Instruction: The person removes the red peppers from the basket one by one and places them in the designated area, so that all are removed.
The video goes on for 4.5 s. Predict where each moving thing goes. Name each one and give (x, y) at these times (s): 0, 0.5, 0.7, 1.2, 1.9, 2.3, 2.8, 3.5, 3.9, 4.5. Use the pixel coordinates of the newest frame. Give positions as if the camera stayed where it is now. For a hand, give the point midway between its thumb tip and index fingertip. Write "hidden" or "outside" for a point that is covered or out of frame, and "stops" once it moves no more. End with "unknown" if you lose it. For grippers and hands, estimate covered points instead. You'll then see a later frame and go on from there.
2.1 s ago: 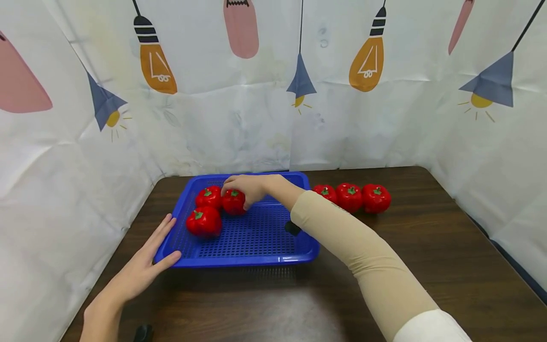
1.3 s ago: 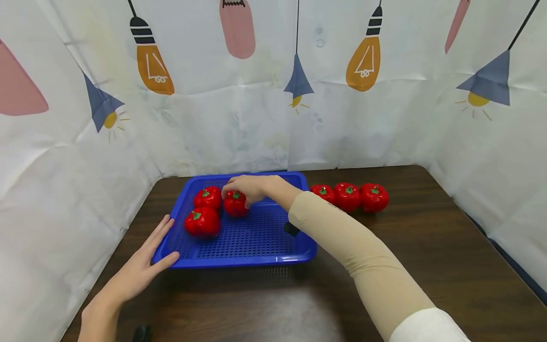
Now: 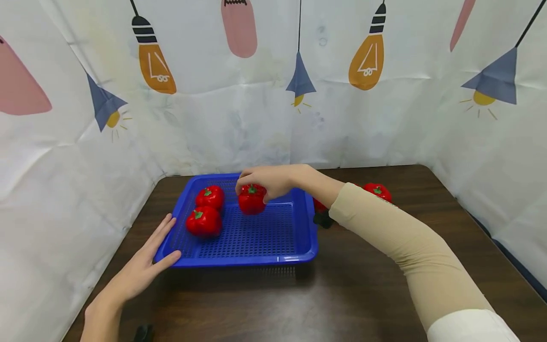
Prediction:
red bell pepper: (252, 199) (265, 192) (273, 189) (295, 184) (324, 195) (335, 204) (335, 215) (331, 224) (329, 222) (329, 220)
right hand: (242, 201) (257, 193) (266, 191) (292, 188) (323, 197) (333, 209) (333, 222) (329, 231) (326, 229) (327, 221)

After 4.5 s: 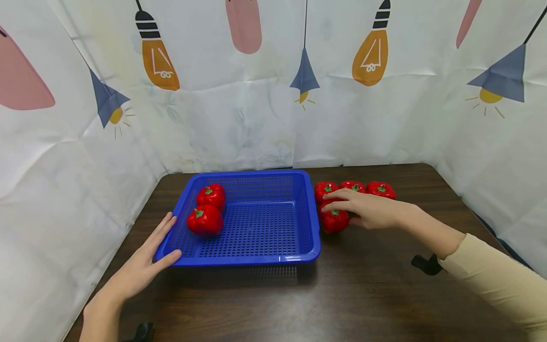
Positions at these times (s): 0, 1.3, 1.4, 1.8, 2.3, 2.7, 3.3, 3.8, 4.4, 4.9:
red bell pepper: (205, 220) (205, 220) (205, 220) (205, 220) (205, 220) (203, 219) (208, 221) (209, 223) (221, 226) (235, 226)
right hand: (330, 220) (271, 188) (264, 187) (231, 197) (200, 217) (193, 225) (195, 226) (195, 230) (207, 234) (224, 233)

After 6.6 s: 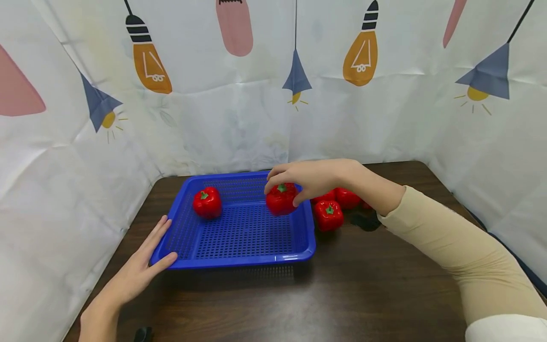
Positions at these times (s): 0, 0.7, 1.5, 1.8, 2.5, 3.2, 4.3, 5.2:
red bell pepper: (282, 199) (312, 189) (347, 190) (359, 193) (360, 208) (358, 213) stops
right hand: (271, 202) (303, 193) (341, 191) (352, 197) (355, 215) (353, 219) (352, 217) (321, 191)

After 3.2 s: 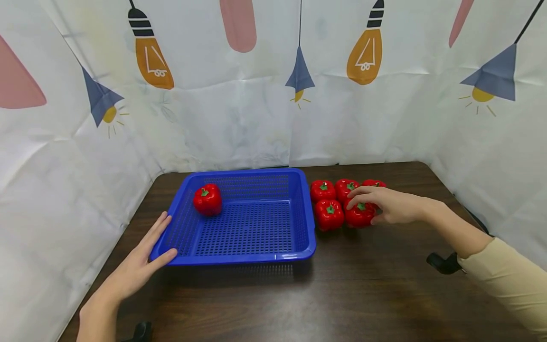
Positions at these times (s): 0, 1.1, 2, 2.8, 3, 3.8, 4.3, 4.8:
right hand: (354, 219) (354, 217) (323, 190) (273, 186) (261, 187) (219, 195) (204, 202) (195, 203)

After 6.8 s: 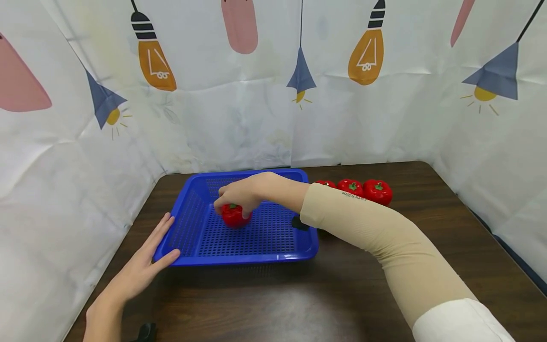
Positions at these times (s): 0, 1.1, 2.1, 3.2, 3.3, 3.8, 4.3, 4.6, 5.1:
red bell pepper: (236, 213) (273, 204) (328, 189) (393, 195) (396, 197) (398, 202) (397, 207) (395, 210) (392, 214)
right hand: (223, 218) (264, 211) (324, 197) (388, 200) (391, 202) (394, 206) (394, 211) (393, 215) (389, 220)

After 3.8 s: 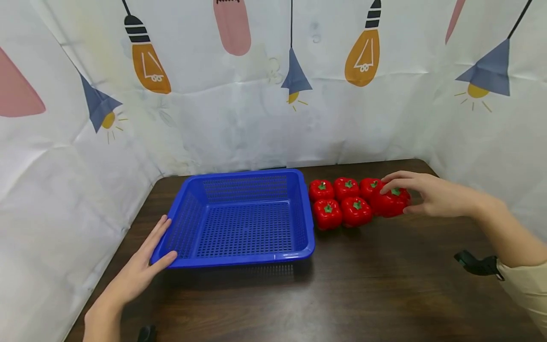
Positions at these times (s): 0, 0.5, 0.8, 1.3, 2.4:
red bell pepper: (391, 200) (391, 206) (390, 208) (387, 212) (386, 212)
right hand: (388, 204) (388, 210) (387, 213) (384, 219) (384, 214)

